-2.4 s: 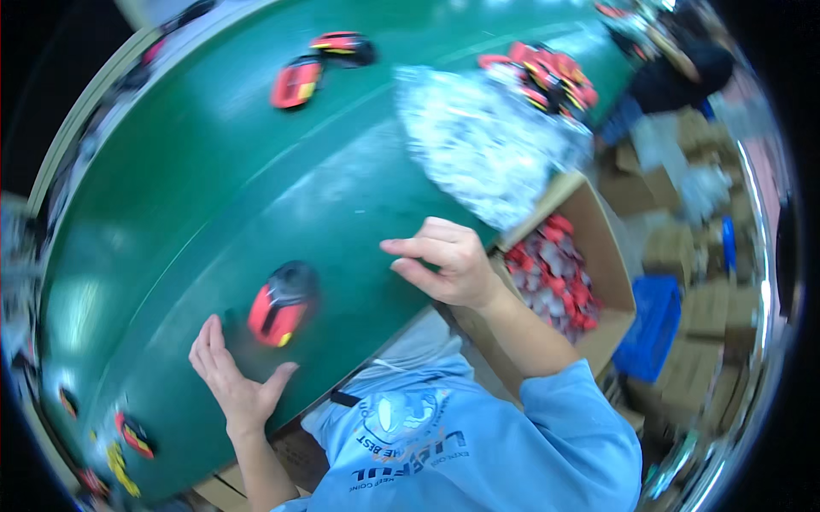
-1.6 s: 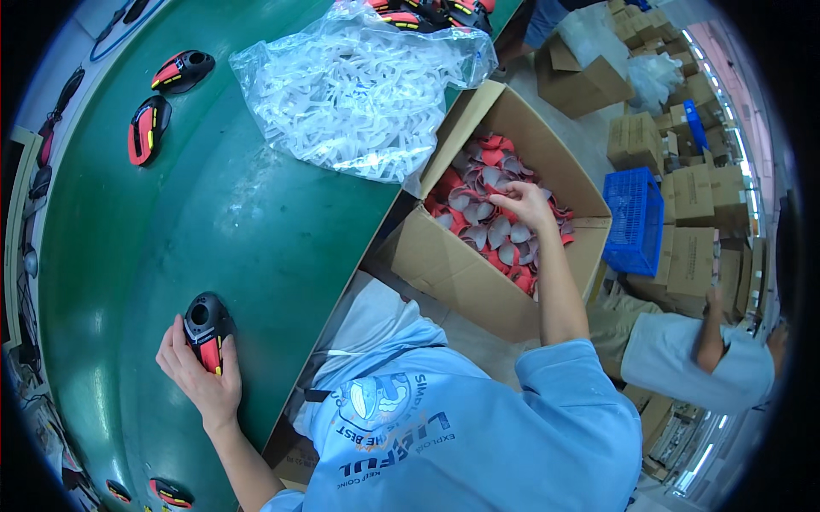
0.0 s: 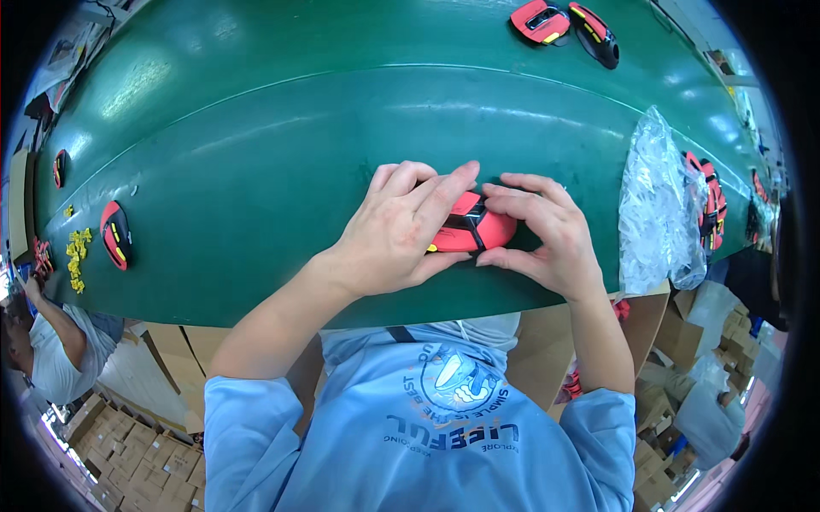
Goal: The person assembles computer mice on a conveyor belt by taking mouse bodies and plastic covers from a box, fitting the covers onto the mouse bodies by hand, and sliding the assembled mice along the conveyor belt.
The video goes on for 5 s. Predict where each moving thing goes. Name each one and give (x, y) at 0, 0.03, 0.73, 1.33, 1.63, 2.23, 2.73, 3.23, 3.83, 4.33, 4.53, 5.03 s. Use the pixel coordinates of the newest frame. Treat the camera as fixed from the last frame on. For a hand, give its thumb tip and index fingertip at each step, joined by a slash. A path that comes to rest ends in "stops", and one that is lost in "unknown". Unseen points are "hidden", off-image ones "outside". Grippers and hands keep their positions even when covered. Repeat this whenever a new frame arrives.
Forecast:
red and black computer mouse: (464, 224) (463, 224) (477, 224) (470, 191) (465, 172) outside stops
red and black computer mouse: (541, 23) (541, 23) (541, 23) (541, 23) (541, 23) (505, 28) (481, 206) (481, 219) (477, 215) (472, 207) (471, 205) (458, 199)
red plastic mouse cover: (497, 228) (496, 228) (515, 236) (505, 191) (499, 168) outside stops
small translucent plastic insert: hidden hidden hidden hidden hidden (647, 189) (616, 228) (522, 214) (509, 232) (503, 216) (494, 206) hidden
left hand: (450, 254)/(474, 162) (450, 254)/(474, 161) (454, 246)/(486, 222) (438, 246)/(470, 215) (413, 179)/(438, 146) (488, 44)/outside (454, 242)/(465, 151) (447, 243)/(480, 185) (464, 241)/(502, 206) (460, 233)/(495, 226) (461, 230)/(495, 220) (436, 219)/(467, 204)
right hand: (483, 257)/(491, 200) (484, 257)/(493, 201) (494, 203)/(511, 145) (367, 223)/(396, 167) (511, 212)/(514, 184) (645, 192)/(652, 193) (631, 225)/(633, 220) (541, 220)/(542, 208) (524, 225)/(515, 213) (504, 245)/(515, 217) (494, 241)/(509, 209) (478, 235)/(489, 201)

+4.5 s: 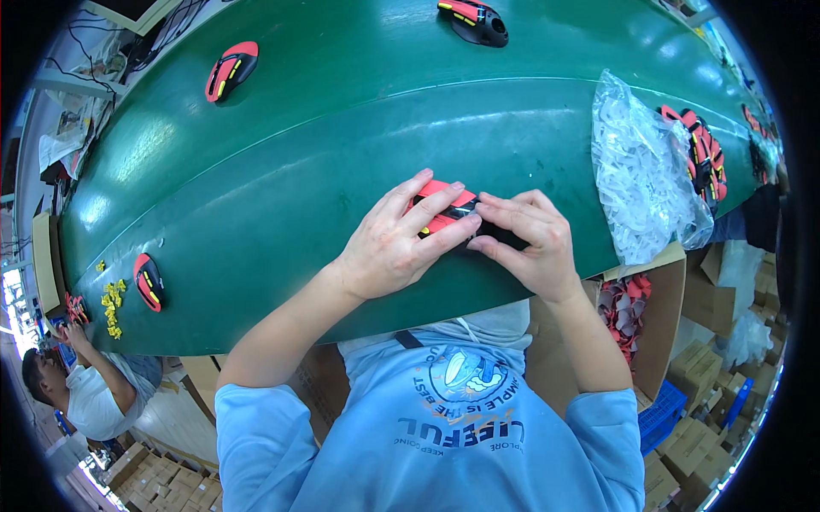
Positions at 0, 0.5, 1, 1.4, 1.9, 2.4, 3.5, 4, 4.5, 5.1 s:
red and black computer mouse: (451, 215) (457, 222) (476, 212) (456, 236) (443, 231) (455, 230) (449, 228) (444, 225) (452, 229) (453, 228)
red plastic mouse cover: hidden hidden hidden (657, 290) (499, 227) (500, 233) (474, 223) (476, 220) (478, 224) (480, 238)
left hand: (446, 240)/(472, 224) (423, 234)/(445, 214) (413, 215)/(435, 182) (420, 242)/(423, 189) (459, 261)/(452, 203) (475, 270)/(470, 215) (448, 255)/(454, 194) (447, 252)/(456, 194) (461, 254)/(470, 192) (452, 253)/(479, 225)
right hand: (477, 243)/(482, 211) (460, 241)/(462, 207) (599, 301)/(607, 294) (649, 289)/(657, 281) (519, 234)/(515, 208) (517, 234)/(507, 192) (480, 260)/(479, 191) (480, 259)/(479, 194) (480, 252)/(478, 192) (455, 200)/(453, 150)

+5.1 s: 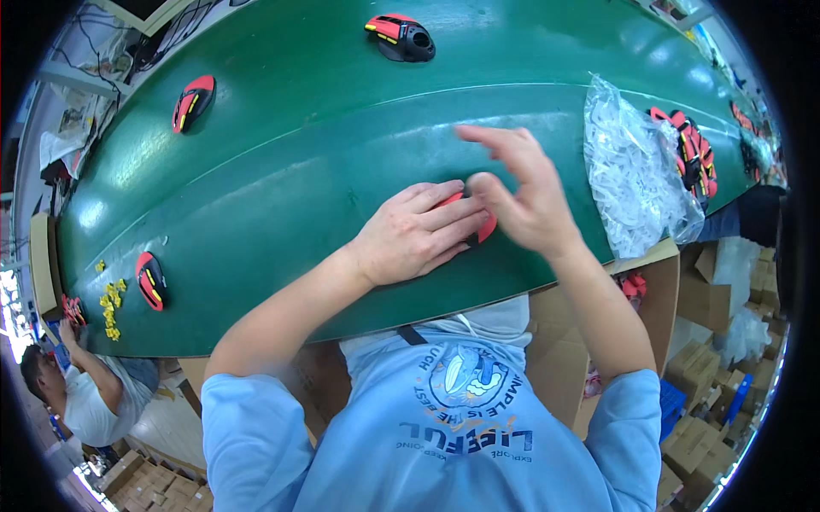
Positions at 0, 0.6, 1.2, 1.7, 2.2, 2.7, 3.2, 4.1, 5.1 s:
red and black computer mouse: (459, 215) (430, 142) (203, 94) stops
red and black computer mouse: (400, 37) (400, 37) (398, 39) (425, 134) (465, 214) (474, 218) (461, 213) (463, 218) (470, 206)
red plastic mouse cover: (484, 224) (440, 132) (209, 76) stops
red plastic mouse cover: hidden hidden hidden hidden hidden hidden (595, 292) (632, 283) (500, 202)
small translucent plastic insert: hidden hidden (634, 158) (645, 159) (475, 206) hidden hidden hidden hidden
left hand: (455, 245)/(480, 216) (376, 165)/(388, 129) (374, 58)/(388, 21) (392, 165)/(391, 103) (468, 243)/(460, 187) (444, 230)/(459, 189) (418, 227)/(435, 168) (427, 237)/(460, 177) (470, 236)/(478, 158)
right hand: (459, 190)/(456, 144) (522, 168)/(524, 151) (635, 166)/(641, 161) (642, 164)/(644, 155) (485, 218)/(485, 204) (469, 260)/(470, 212) (586, 287)/(589, 289) (637, 280)/(629, 259) (498, 234)/(492, 175)

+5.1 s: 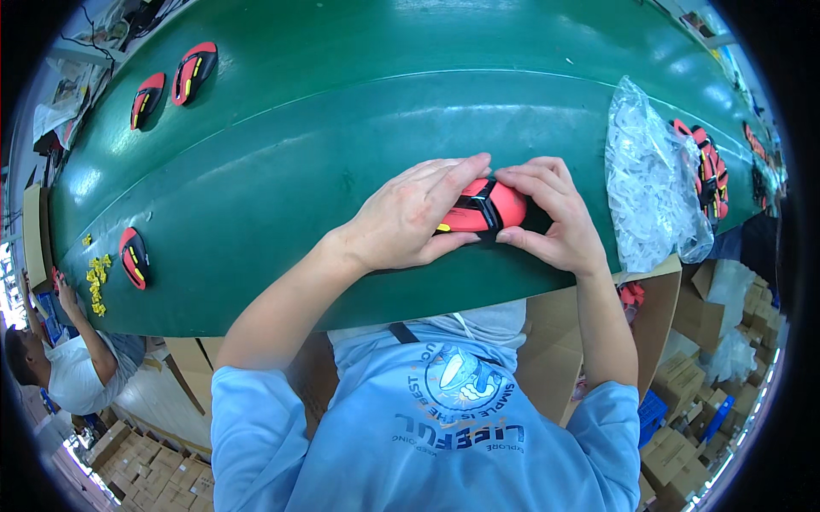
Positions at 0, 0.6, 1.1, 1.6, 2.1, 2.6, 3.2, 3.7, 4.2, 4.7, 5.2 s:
red and black computer mouse: (474, 207) (481, 209) (508, 206) (458, 93) (400, 1) (336, 11) stops
red and black computer mouse: hidden hidden hidden hidden (710, 195) (718, 189) (454, 202) (456, 186) (423, 199) (451, 209) (456, 214)
red plastic mouse cover: (507, 205) (509, 209) (534, 205) (479, 81) outside outside stops
small translucent plastic insert: hidden hidden hidden hidden hidden hidden hidden hidden hidden (688, 184) (489, 209)
left hand: (470, 236)/(489, 154) (468, 233)/(500, 179) (422, 234)/(458, 207) (435, 214)/(469, 189) (380, 64)/(388, 15) (471, 236)/(488, 155) (494, 195)/(477, 140) (463, 245)/(428, 157) (410, 229)/(414, 157) (452, 234)/(436, 172) (462, 242)/(463, 175)
right hand: (500, 236)/(501, 173) (495, 232)/(498, 180) (375, 203)/(382, 143) (398, 175)/(416, 144) (710, 185)/(711, 183) (700, 194)/(728, 185) (580, 307)/(592, 295) (610, 317)/(612, 320) (663, 245)/(665, 238) (692, 201)/(692, 192) (498, 225)/(500, 217)

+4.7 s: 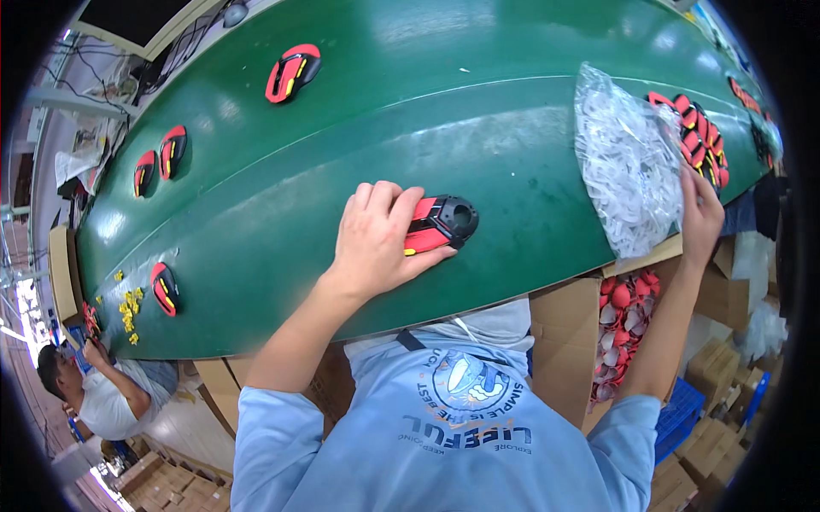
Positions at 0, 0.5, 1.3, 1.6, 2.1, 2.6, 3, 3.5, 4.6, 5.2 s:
red and black computer mouse: (436, 225) (434, 229) (442, 230) (431, 230) (429, 237) (439, 231) (433, 240) (439, 235) (445, 234) (453, 228)
red plastic mouse cover: hidden hidden hidden hidden (640, 289) (454, 223) (456, 233) (473, 223) stops
small translucent plastic insert: (675, 156) (465, 220) hidden hidden hidden hidden hidden hidden hidden hidden
left hand: (440, 248)/(417, 193) (449, 254)/(437, 193) (416, 244)/(431, 197) (401, 241)/(418, 196) (416, 250)/(421, 199) (447, 253)/(443, 194) (453, 260)/(443, 193) (453, 264)/(445, 196) (445, 262)/(454, 204) (444, 258)/(467, 234)
right hand: (682, 173)/(681, 164) (476, 233)/(477, 225) (445, 293)/(447, 240) (614, 266)/(614, 260) (640, 301)/(647, 301) (483, 224)/(479, 223) (470, 253)/(460, 219) (486, 244)/(477, 197) (473, 254)/(466, 205) (439, 255)/(417, 170)

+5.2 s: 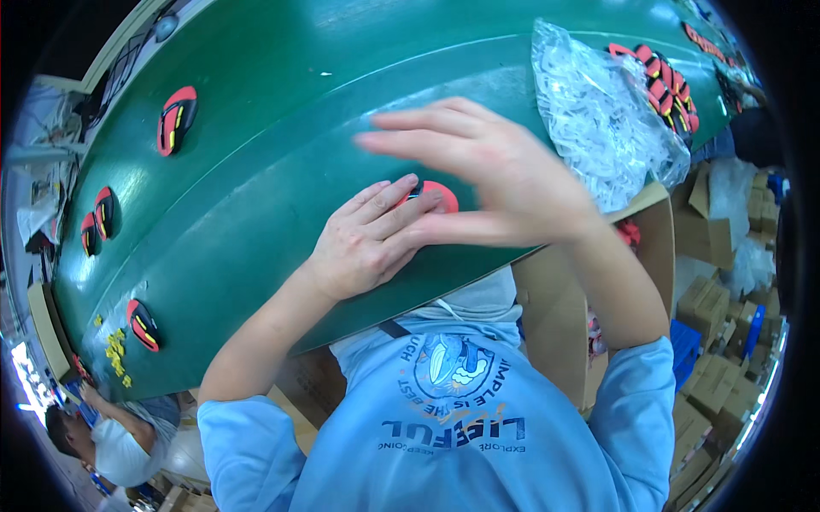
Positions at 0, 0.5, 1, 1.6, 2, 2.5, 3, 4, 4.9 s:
red and black computer mouse: (416, 205) (416, 199) (288, 69) (270, 53) stops
red and black computer mouse: hidden hidden hidden (674, 106) (436, 223) (461, 255) (477, 277) (388, 219) (404, 219)
red plastic mouse cover: (439, 197) (441, 186) (298, 48) (285, 32) stops
small translucent plastic insert: hidden hidden hidden hidden hidden hidden hidden (610, 106) (440, 213)
left hand: (413, 238)/(433, 209) (403, 240)/(418, 207) (296, 93)/(289, 53) (332, 187)/(322, 132) (408, 229)/(420, 158) (410, 287)/(398, 164) (469, 304)/(474, 243) (388, 243)/(365, 187) (427, 255)/(407, 203)
right hand: (406, 236)/(368, 150) (312, 274)/(307, 206) (615, 96)/(618, 87) (662, 115)/(696, 110) (499, 253)/(530, 193) (597, 239)/(602, 241) (597, 246)/(603, 243) (611, 110)/(619, 92) (467, 193)/(467, 205)

